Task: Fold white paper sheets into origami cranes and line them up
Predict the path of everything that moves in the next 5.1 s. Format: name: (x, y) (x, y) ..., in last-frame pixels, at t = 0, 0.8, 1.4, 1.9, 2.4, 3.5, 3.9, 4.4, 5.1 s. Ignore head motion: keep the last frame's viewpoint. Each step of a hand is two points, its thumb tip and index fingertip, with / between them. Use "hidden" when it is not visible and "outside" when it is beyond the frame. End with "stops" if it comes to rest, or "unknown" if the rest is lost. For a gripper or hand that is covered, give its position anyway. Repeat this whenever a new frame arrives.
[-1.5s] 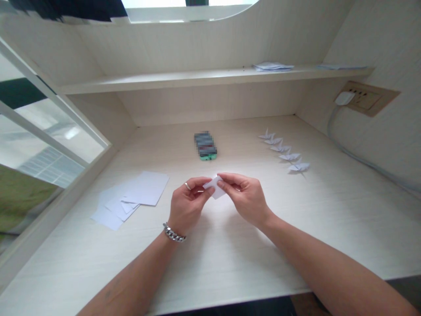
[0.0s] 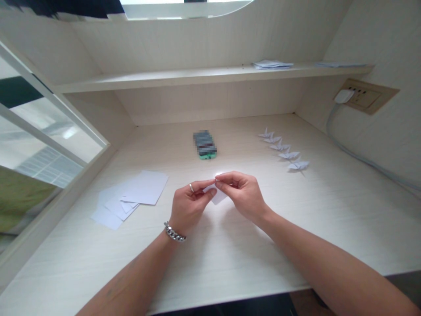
partly folded white paper: (216, 192) (215, 188) (218, 187) (222, 184) (221, 185) (219, 191) (218, 189) (212, 187) (213, 190)
left hand: (217, 192)/(216, 183) (221, 195)/(213, 182) (221, 195)/(214, 183) (213, 186)/(211, 182) (221, 195)/(217, 200) (217, 189)/(212, 198) (221, 195)/(211, 206) (217, 190)/(211, 199) (213, 186)/(210, 188)
right hand: (216, 184)/(215, 181) (214, 189)/(217, 178) (216, 188)/(218, 178) (221, 182)/(226, 172) (220, 184)/(224, 174) (217, 188)/(221, 178) (217, 188)/(220, 178) (214, 190)/(217, 177) (215, 190)/(220, 186)

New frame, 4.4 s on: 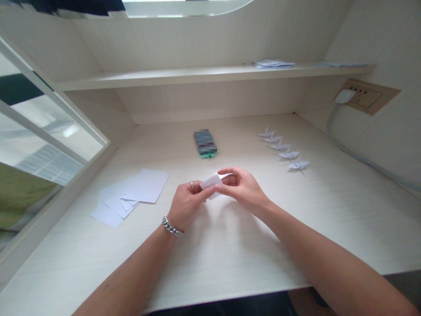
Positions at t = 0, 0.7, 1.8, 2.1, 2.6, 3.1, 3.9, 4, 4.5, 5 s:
left hand: (217, 189)/(210, 197) (213, 184)/(210, 186) (207, 180)/(203, 181) (209, 182)/(205, 181) (214, 183)/(208, 184) (215, 185)/(210, 187) (210, 182)/(206, 184) (210, 182)/(206, 185) (210, 181)/(206, 184) (215, 189)/(206, 189)
right hand: (214, 188)/(217, 176) (215, 188)/(220, 185) (210, 189)/(219, 194) (211, 188)/(222, 194) (213, 185)/(225, 192) (213, 185)/(222, 188) (224, 169)/(222, 176) (219, 173)/(219, 180) (217, 178)/(219, 189) (219, 179)/(219, 181)

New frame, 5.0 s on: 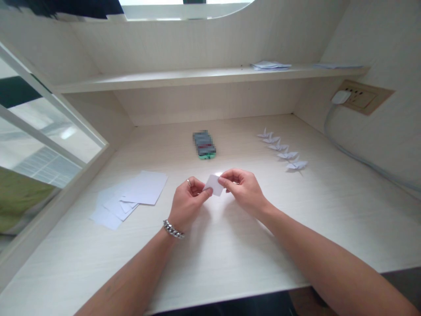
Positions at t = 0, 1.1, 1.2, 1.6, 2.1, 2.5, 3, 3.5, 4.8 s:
partly folded white paper: (214, 185) (218, 191) (218, 193) (214, 194) (214, 195) (212, 194) (215, 190) (223, 193) (215, 188)
left hand: (215, 190)/(205, 190) (207, 184)/(205, 181) (213, 187)/(211, 187) (212, 187)/(210, 191) (213, 188)/(211, 188) (211, 184)/(207, 186) (211, 185)/(207, 186) (218, 192)/(216, 192) (212, 186)/(206, 186)
right hand: (218, 181)/(219, 182) (223, 180)/(222, 184) (221, 183)/(220, 187) (218, 187)/(217, 191) (217, 189)/(217, 193) (219, 188)/(218, 193) (217, 183)/(220, 188) (221, 182)/(221, 186) (216, 190)/(216, 179)

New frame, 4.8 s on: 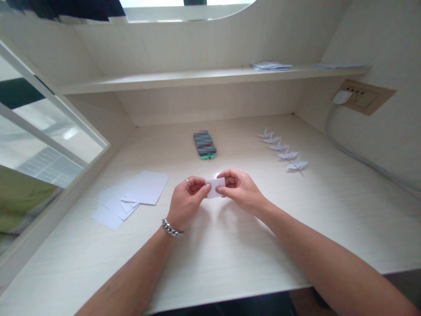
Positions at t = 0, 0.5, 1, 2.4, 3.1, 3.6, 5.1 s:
right hand: (216, 190)/(217, 179) (216, 191)/(217, 180) (216, 188)/(214, 181) (220, 180)/(215, 178) (216, 184)/(217, 184) (215, 188)/(215, 187) (212, 189)/(214, 190)

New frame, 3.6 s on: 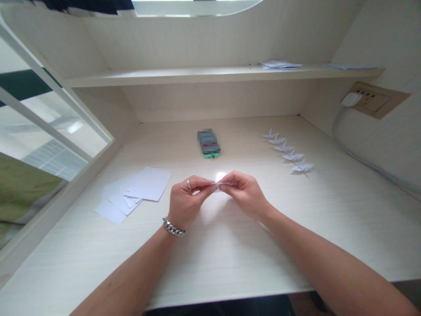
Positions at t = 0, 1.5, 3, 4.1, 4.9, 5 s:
partly folded white paper: (220, 185) (216, 193) stops
left hand: (216, 188)/(214, 186) (218, 189)/(214, 187) (212, 191)/(216, 187) (208, 179)/(209, 174) (211, 180)/(209, 174) (213, 182)/(211, 176)

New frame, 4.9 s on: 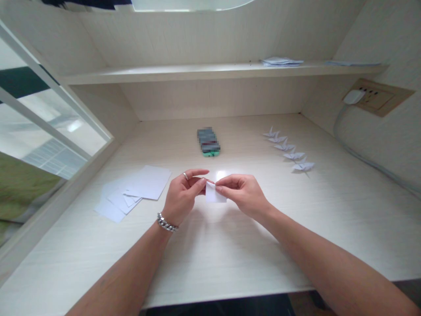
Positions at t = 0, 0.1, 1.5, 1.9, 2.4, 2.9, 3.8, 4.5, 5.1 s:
left hand: (210, 179)/(208, 173) (212, 181)/(210, 175) (209, 178)/(210, 173) (216, 187)/(209, 182) (217, 188)/(212, 182) (214, 184)/(200, 179) (209, 180)/(195, 177) (208, 176)/(204, 173) (212, 182)/(209, 186)
right hand: (217, 189)/(214, 188) (217, 188)/(214, 187) (214, 191)/(217, 192) (213, 192)/(214, 196) (217, 190)/(219, 198) stops

